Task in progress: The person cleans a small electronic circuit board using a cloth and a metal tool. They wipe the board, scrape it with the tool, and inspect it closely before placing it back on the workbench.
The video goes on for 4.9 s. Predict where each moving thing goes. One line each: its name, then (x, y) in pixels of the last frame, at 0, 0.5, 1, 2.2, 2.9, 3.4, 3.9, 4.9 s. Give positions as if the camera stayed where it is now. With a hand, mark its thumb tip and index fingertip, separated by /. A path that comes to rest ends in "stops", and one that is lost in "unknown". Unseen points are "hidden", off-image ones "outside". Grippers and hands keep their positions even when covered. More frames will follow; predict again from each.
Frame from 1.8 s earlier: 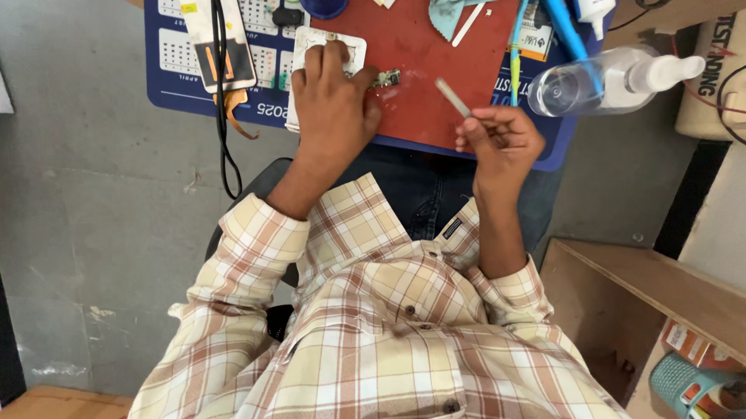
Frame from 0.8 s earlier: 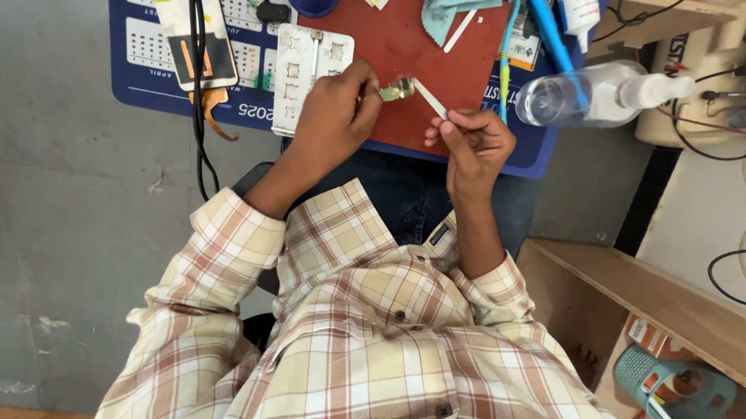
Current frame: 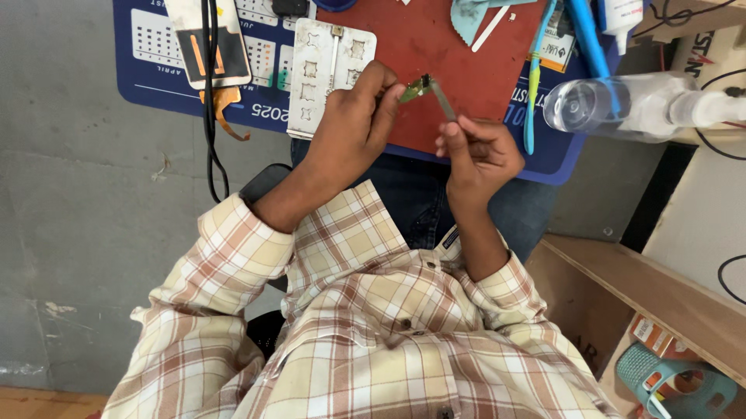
small green circuit board: (413, 90) (414, 90) (389, 67) (379, 65) (386, 66) (384, 68) (382, 54) (389, 57)
flat metal scraper tool: (444, 102) (434, 106) outside outside hidden hidden (440, 37) (447, 79)
left hand: (399, 90)/(390, 92) (399, 88)/(388, 94) (379, 64)/(369, 64) (366, 58)/(357, 65) (371, 57)/(360, 64) (370, 59)/(360, 70) (363, 49)/(367, 51) (376, 68)/(380, 66)
right hand: (452, 124)/(460, 119) (443, 122)/(446, 125) outside outside outside outside (465, 51)/(469, 46) (466, 87)/(474, 79)

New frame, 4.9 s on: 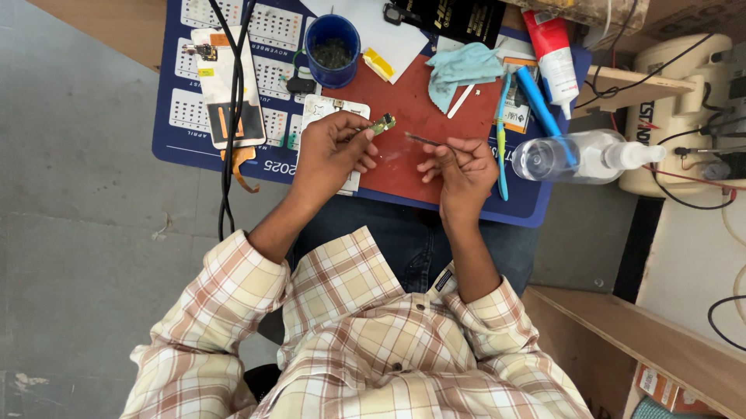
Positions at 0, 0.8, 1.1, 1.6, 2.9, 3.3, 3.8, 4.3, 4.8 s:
flat metal scraper tool: (428, 141) (427, 129) (429, 132) (421, 135) (421, 135) (411, 137) (417, 134) stops
right hand: (443, 147)/(450, 141) (449, 141)/(449, 148) (450, 144)/(451, 151) (444, 145)/(445, 153) (444, 146)/(444, 153) (433, 146)/(434, 154) (439, 145)/(440, 152) stops

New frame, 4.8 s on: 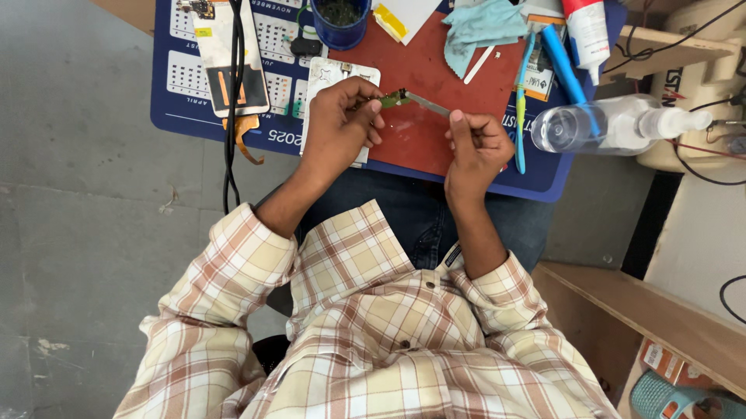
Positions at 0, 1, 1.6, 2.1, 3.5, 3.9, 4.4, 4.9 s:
small green circuit board: (393, 99) (393, 101) (395, 101) (386, 104) (378, 88) (396, 102) (395, 98) (395, 96)
flat metal scraper tool: (430, 105) (430, 113) (434, 105) (398, 26) outside stops
light blue cloth: (481, 27) (481, 27) (481, 27) (481, 27) (473, 38) (481, 118) (460, 136) (447, 118)
left hand: (378, 103)/(382, 102) (379, 103)/(385, 102) (380, 102)/(383, 100) (373, 105)/(375, 102) (375, 94)/(381, 81) (383, 111)/(390, 97) (379, 113)/(383, 94) (379, 109)/(379, 89)
right hand: (457, 113)/(457, 123) (460, 118)/(464, 128) (463, 110)/(466, 119) (440, 39)/(440, 59) (502, 49)/(501, 47) (515, 127)/(505, 106) (482, 149)/(479, 136) (462, 129)/(457, 123)

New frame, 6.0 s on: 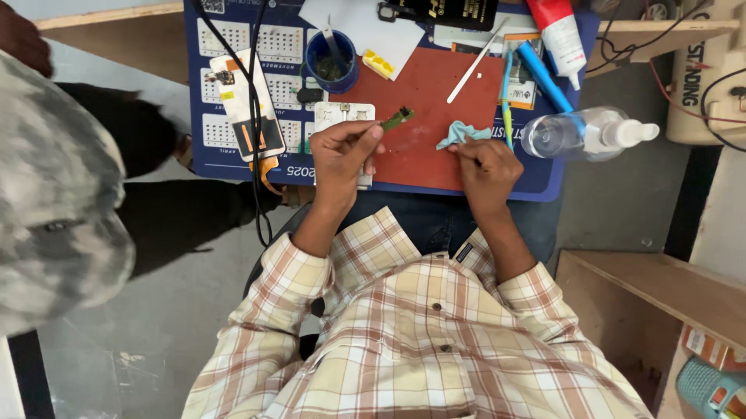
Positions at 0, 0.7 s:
left hand: (377, 130)/(381, 127) (392, 146)/(386, 126)

